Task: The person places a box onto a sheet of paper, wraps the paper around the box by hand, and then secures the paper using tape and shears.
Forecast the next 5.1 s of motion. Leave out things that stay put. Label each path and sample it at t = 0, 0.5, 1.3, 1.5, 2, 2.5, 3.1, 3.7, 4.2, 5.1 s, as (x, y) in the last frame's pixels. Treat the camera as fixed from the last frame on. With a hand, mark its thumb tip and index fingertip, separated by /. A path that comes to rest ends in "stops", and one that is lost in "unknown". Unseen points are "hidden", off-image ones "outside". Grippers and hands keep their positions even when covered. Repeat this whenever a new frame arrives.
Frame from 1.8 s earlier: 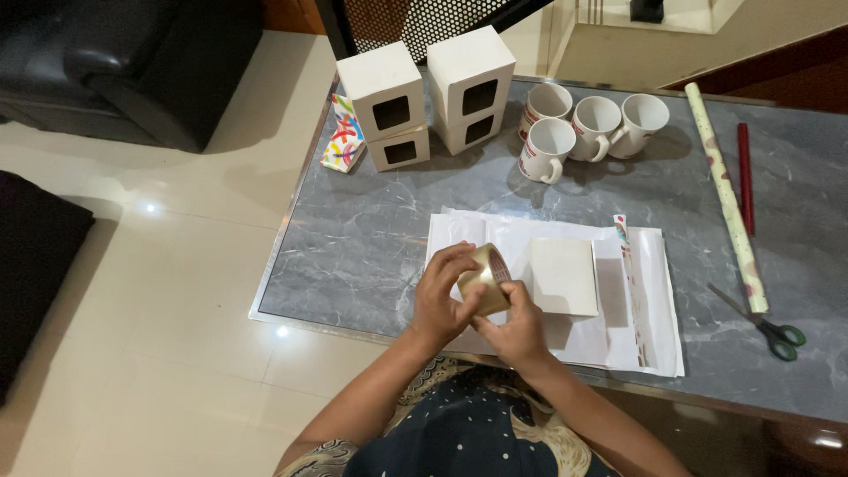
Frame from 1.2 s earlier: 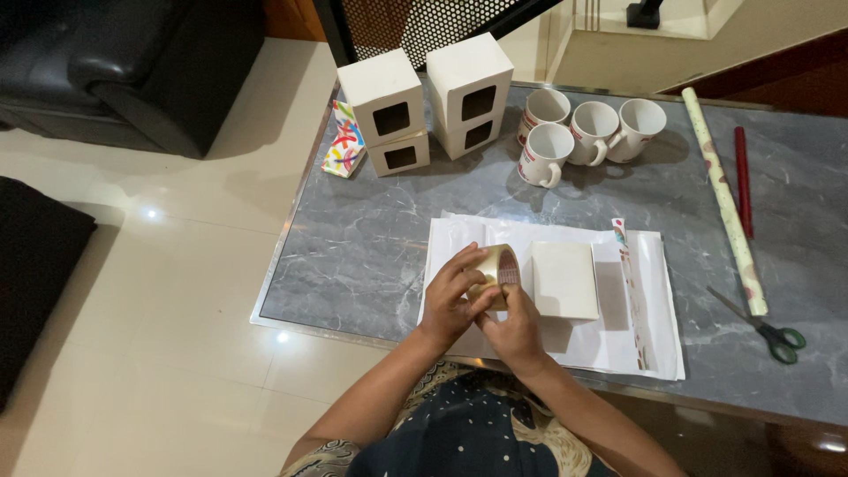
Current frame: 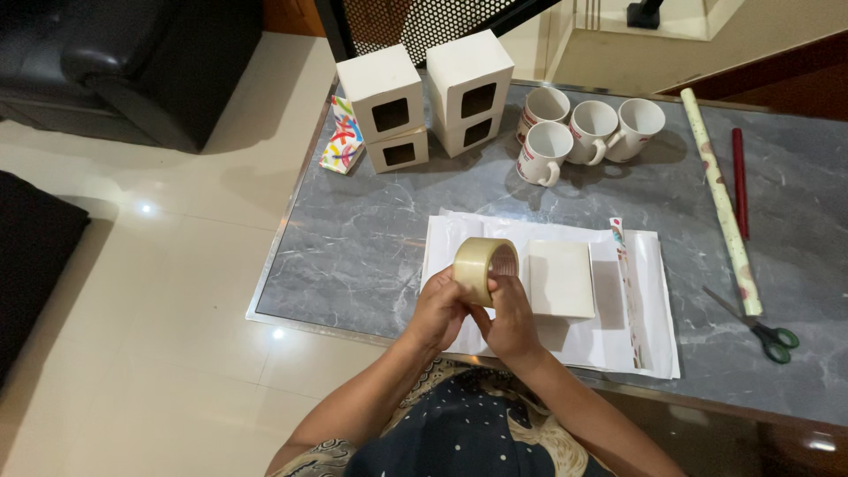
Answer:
roll of clear packing tape: (486, 272) (486, 271) (487, 269) (488, 272) (488, 274) (487, 275) (487, 275) (485, 275) (484, 276) (478, 303)
left hand: (467, 286)/(484, 274) (469, 282)/(486, 272) (472, 282)/(489, 268) (468, 276)/(487, 267) (462, 282)/(486, 267) (461, 284)/(484, 266) (464, 284)/(487, 268) (467, 298)/(487, 272) (463, 293)/(486, 272) (456, 303)/(472, 246)
right hand: (469, 301)/(481, 277) (467, 300)/(482, 278) (469, 298)/(486, 274) (467, 300)/(488, 276) (467, 300)/(485, 277) (468, 304)/(488, 279) (466, 302)/(486, 279) (466, 306)/(483, 286) (465, 304)/(485, 283) (471, 326)/(483, 296)

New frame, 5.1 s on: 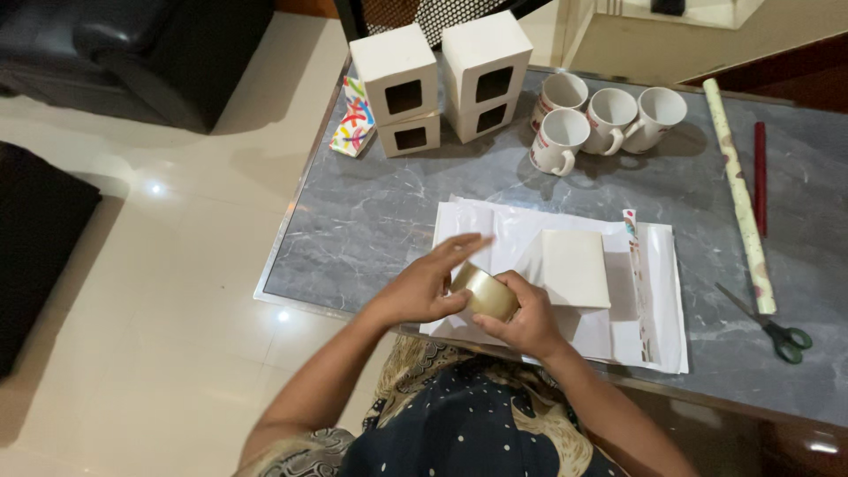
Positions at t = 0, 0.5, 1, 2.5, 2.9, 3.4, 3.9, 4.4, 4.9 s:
roll of clear packing tape: (484, 293) (511, 281) (514, 281) (509, 284) (508, 282) (518, 256) (511, 255) stops
left hand: (462, 293)/(479, 235) (496, 297)/(495, 283) (492, 296)/(500, 282) (492, 301)/(497, 285) (490, 305)/(499, 281) (494, 271)/(480, 233) (475, 251)/(503, 244) (473, 256)/(502, 245) (472, 258)/(499, 245)
right hand: (476, 316)/(489, 286) (508, 302)/(519, 266) (514, 298)/(522, 264) (503, 303)/(515, 264) (502, 302)/(515, 264) (507, 281)/(531, 253) (486, 286)/(501, 262) (488, 285)/(502, 260) (486, 288)/(497, 265)

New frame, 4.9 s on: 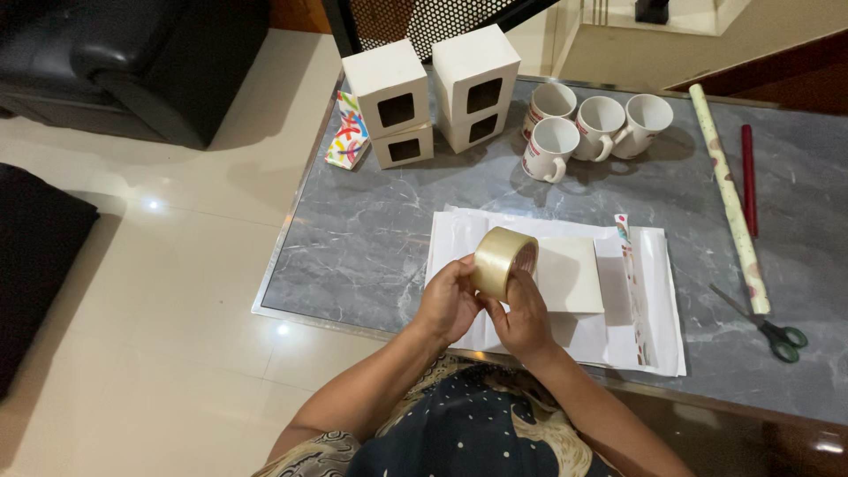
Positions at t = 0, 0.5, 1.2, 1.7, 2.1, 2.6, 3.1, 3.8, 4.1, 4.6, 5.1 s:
roll of clear packing tape: (505, 262) (507, 265) (508, 266) (463, 255) (469, 269) (473, 277) (474, 281) (483, 264) (484, 256) (497, 272) (500, 259)
left hand: (469, 267)/(496, 254) (475, 277)/(501, 258) (477, 284)/(503, 257) (473, 287)/(472, 255) (484, 300)/(478, 280) (490, 305)/(479, 289) (490, 310)/(485, 294) (489, 301)/(489, 270) (487, 302)/(491, 280) (486, 310)/(498, 300) (492, 284)/(501, 260)
right hand: (483, 296)/(494, 273) (485, 293)/(495, 272) (482, 294)/(493, 276) (506, 280)/(517, 259) (489, 286)/(488, 278) (489, 295)/(492, 283) (486, 298)/(494, 288) (491, 300)/(490, 293) (493, 301)/(486, 297) (499, 311)/(517, 306) (500, 293)/(520, 273)

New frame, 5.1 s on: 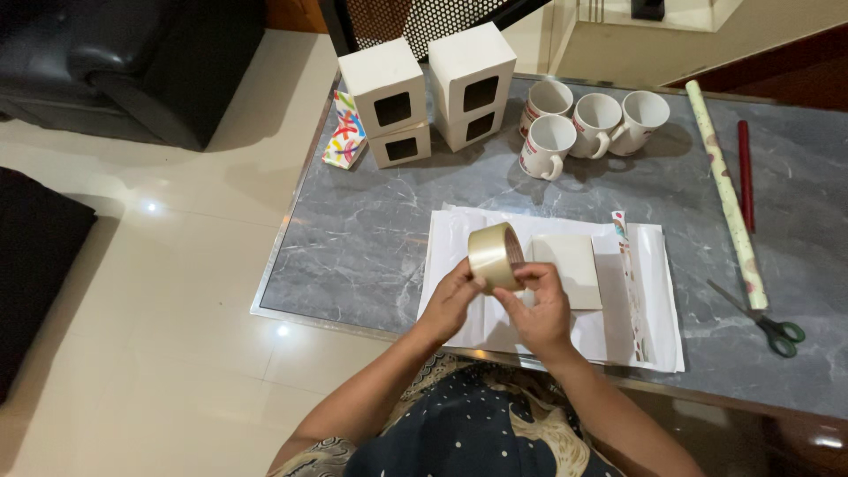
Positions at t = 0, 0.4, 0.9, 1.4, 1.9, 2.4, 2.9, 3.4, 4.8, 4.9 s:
left hand: (489, 283)/(498, 259) (486, 280)/(504, 259) (483, 278)/(503, 265) (480, 293)/(505, 267) (474, 284)/(503, 255) (465, 264)/(489, 250) (475, 285)/(496, 263) (475, 278)/(496, 267) (482, 292)/(498, 284) (482, 285)/(499, 276)
right hand: (497, 292)/(518, 272) (502, 295)/(520, 281) (496, 299)/(512, 292) (497, 296)/(514, 292) (495, 297)/(513, 292) (487, 302)/(503, 291) (510, 279)/(512, 270) (500, 290)/(500, 273) (534, 266)/(519, 272) (523, 273)/(511, 280)

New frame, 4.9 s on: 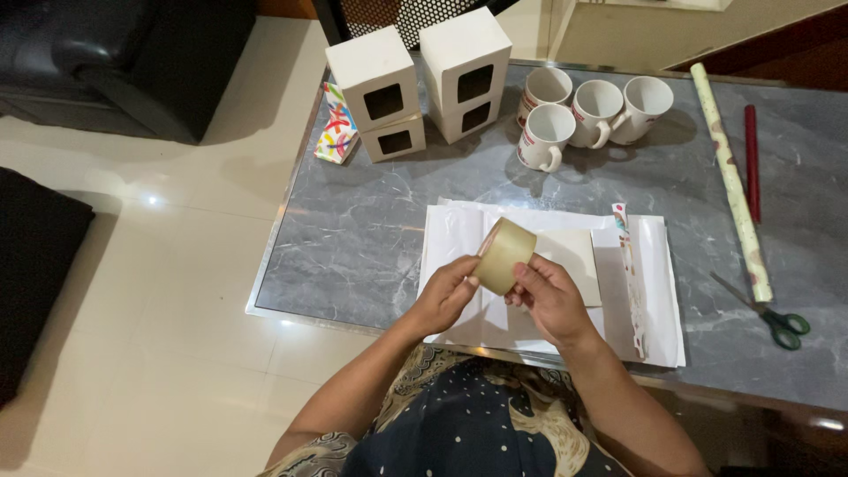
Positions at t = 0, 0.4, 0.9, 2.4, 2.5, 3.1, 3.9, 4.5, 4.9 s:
roll of clear packing tape: (504, 256) (502, 258) (509, 248) (490, 252) (490, 254) (497, 304) (507, 310) (509, 293) (507, 252)
left hand: (478, 280)/(495, 270) (470, 290)/(493, 271) (482, 260)/(489, 258) (482, 267)/(492, 255) (481, 267)/(491, 255) (483, 296)/(491, 285) (504, 337)/(490, 293) (506, 318)/(502, 290) (501, 287)/(484, 253)
right hand: (519, 267)/(508, 274) (528, 264)/(508, 270) (503, 278)/(493, 269) (485, 293)/(488, 280) (485, 293)/(487, 280) (509, 290)/(518, 303) (522, 286)/(534, 308) (527, 278)/(520, 300) (512, 278)/(508, 265)

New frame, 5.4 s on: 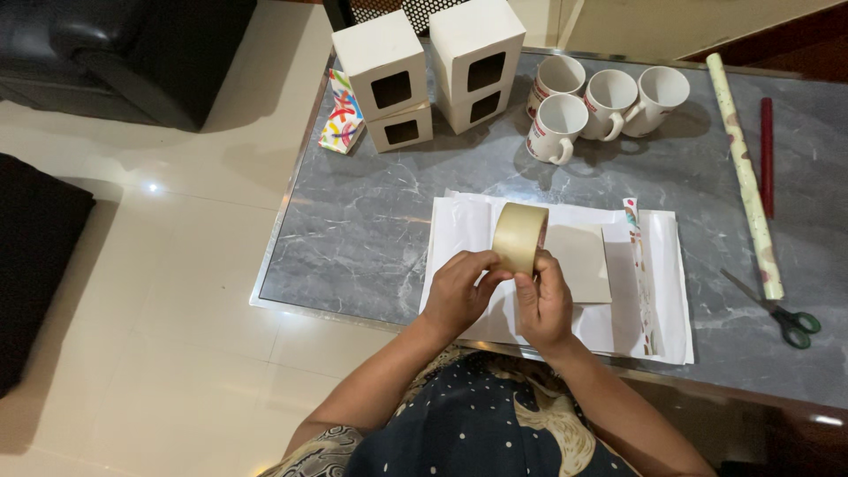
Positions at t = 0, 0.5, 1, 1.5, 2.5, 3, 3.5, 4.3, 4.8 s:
roll of clear packing tape: (519, 240) (519, 240) (504, 249) (500, 246) (498, 245) (502, 248) (503, 248) (510, 243) (489, 259)
left hand: (511, 274)/(498, 255) (510, 274)/(495, 252) (483, 253)/(496, 236) (487, 268)/(498, 248) (478, 272)/(495, 243) (481, 271)/(500, 238) (480, 275)/(499, 239) (489, 281)/(499, 233) (494, 284)/(493, 251)
right hand: (520, 273)/(521, 257) (518, 275)/(517, 264) (498, 281)/(501, 270) (494, 282)/(499, 269) (501, 280)/(502, 267) (503, 281)/(507, 263) (505, 284)/(509, 269) (506, 284)/(512, 263) (503, 270)/(504, 254)

